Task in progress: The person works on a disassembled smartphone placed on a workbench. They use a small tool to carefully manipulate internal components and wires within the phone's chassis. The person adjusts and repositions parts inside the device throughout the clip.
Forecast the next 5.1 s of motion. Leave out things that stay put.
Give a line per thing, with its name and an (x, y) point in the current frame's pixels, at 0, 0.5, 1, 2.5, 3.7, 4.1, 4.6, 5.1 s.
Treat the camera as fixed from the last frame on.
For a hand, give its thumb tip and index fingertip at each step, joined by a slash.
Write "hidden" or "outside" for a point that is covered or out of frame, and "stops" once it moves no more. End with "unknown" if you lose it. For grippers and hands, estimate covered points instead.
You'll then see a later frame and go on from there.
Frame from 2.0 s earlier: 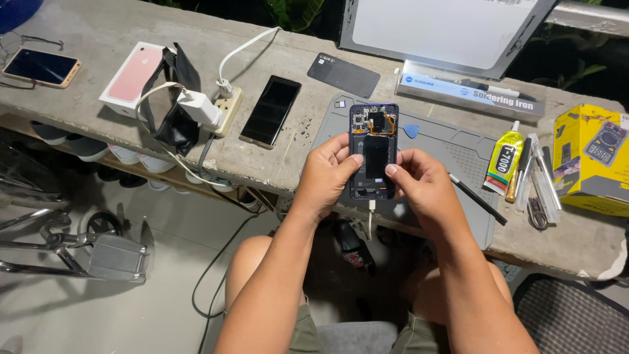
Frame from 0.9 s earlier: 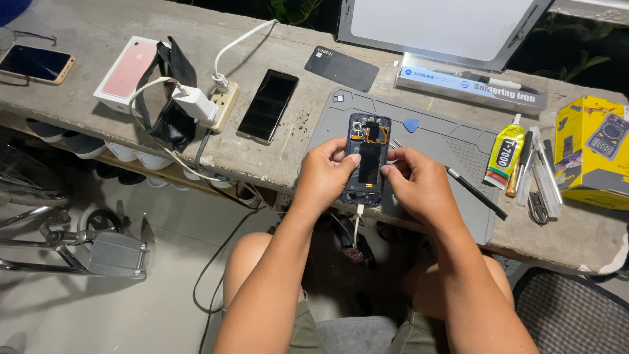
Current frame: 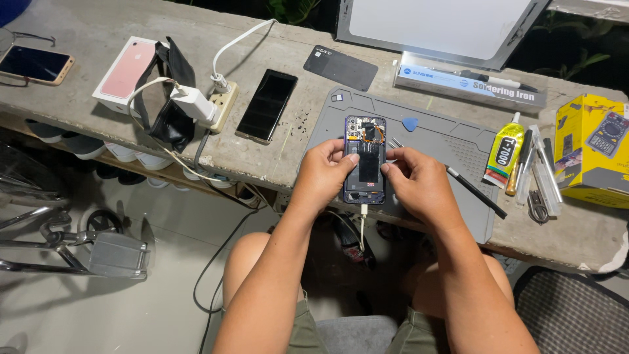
disassembled smartphone: (365, 160) (359, 166) (352, 166) (366, 166) (347, 167) stops
metal tweezers: (396, 145) (410, 158) (408, 154) (403, 156) hidden hidden hidden hidden
left hand: (362, 156)/(358, 144) (344, 153)/(347, 133) (353, 146)/(363, 145) (366, 144)/(364, 146) (338, 159)/(339, 143) (343, 174)/(334, 145) stops
right hand: (389, 167)/(385, 155) (425, 152)/(417, 143) (415, 159)/(413, 150) (395, 152)/(387, 144) (373, 159)/(367, 151) (378, 159)/(368, 155) (373, 157)/(366, 155) (376, 156)/(371, 152)

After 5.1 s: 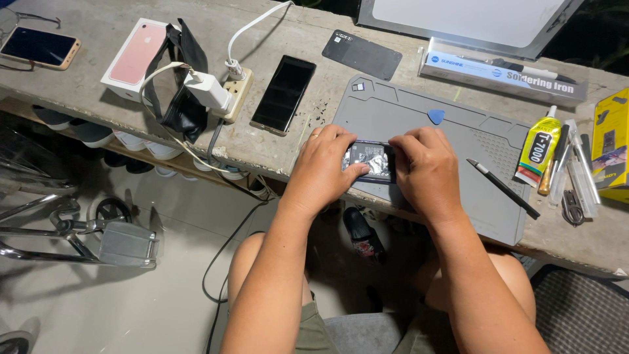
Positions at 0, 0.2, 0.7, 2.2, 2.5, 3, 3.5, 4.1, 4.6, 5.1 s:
metal tweezers: hidden hidden hidden hidden hidden hidden (400, 141) (396, 130) (395, 130) (389, 135)
left hand: (363, 170)/(354, 139) (363, 170)/(354, 139) (363, 171)/(354, 139) (363, 170)/(354, 139) (363, 170)/(354, 138) (362, 170)/(353, 138) (363, 171)/(355, 141) (375, 133)/(376, 121) (329, 107)/(331, 131) (365, 127)/(358, 131)
right hand: (398, 149)/(392, 145) (398, 148)/(393, 147) (399, 146)/(394, 147) (401, 148)/(396, 146) (397, 148)/(391, 146) (397, 144)/(395, 142) (401, 140)/(400, 138) (396, 125)/(388, 126) (388, 126)/(384, 124) (383, 132)/(377, 123)

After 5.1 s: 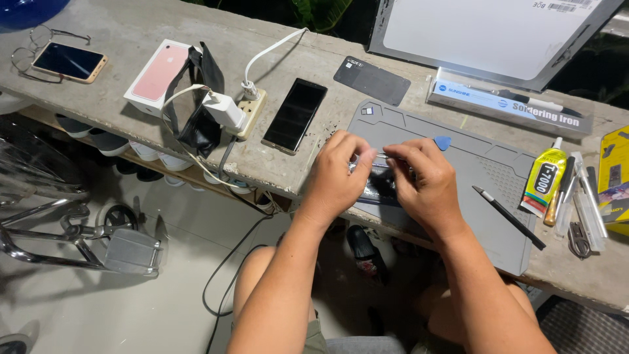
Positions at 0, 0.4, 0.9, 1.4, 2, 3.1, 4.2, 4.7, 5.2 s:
left hand: (374, 151)/(367, 155) (361, 181)/(356, 159) (360, 192)/(350, 159) stops
right hand: (392, 156)/(386, 147) (405, 172)/(400, 165) (398, 174)/(391, 173) (397, 174)/(393, 175) (390, 173)/(390, 178) (387, 170)/(389, 175) (388, 169)/(386, 172) (383, 169)/(385, 174) (395, 167)/(397, 175)

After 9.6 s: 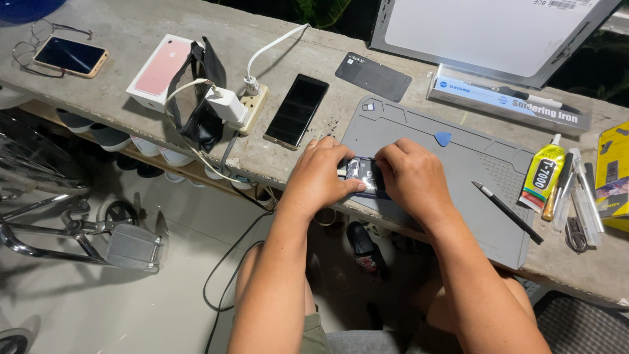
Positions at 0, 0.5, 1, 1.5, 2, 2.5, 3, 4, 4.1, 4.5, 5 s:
disassembled smartphone: (381, 179) (382, 178) (383, 180) (383, 180) (387, 178) (389, 179) (392, 178) (400, 179) (401, 179) (388, 179) (387, 179)
metal tweezers: hidden hidden (394, 162) (416, 159) (440, 167) (442, 169) (447, 172) (451, 193) (451, 195) (443, 188) (442, 186)
left hand: (362, 188)/(351, 156) (361, 178)/(354, 151) (374, 156)/(373, 156) (346, 126)/(324, 150) (347, 150)/(345, 141) (383, 155)/(390, 152) (411, 165)/(414, 163) (382, 171)/(386, 153) (392, 179)/(398, 157) (426, 207)/(441, 166) (424, 205)/(436, 160)
right hand: (385, 162)/(383, 164) (385, 157)/(384, 154) (386, 158)/(379, 157) (411, 156)/(404, 150) (430, 167)/(426, 160) (431, 172)/(426, 160) (432, 174)/(427, 165) (448, 201)/(435, 185) (450, 207)/(435, 191) (441, 196)/(427, 189) (447, 189)/(433, 188)

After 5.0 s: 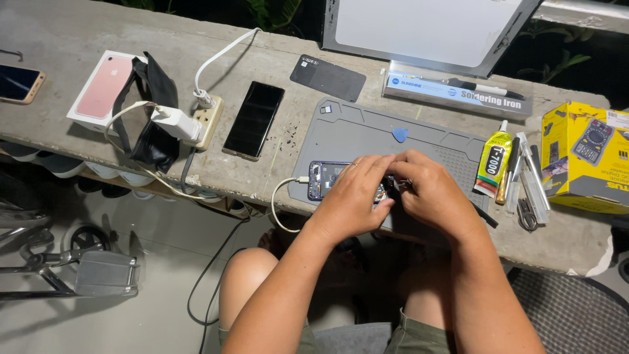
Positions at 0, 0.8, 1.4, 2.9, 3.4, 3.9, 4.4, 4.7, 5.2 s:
metal tweezers: (401, 183) (403, 182) (425, 187) (420, 192) stops
left hand: (386, 204)/(392, 159) (391, 203)/(393, 158) (382, 162)/(408, 151) (375, 159)/(404, 153) stops
right hand: (406, 186)/(393, 186) (398, 182)/(388, 184) (419, 162)/(397, 164) (411, 167)/(390, 163) (413, 169)/(392, 168) stops

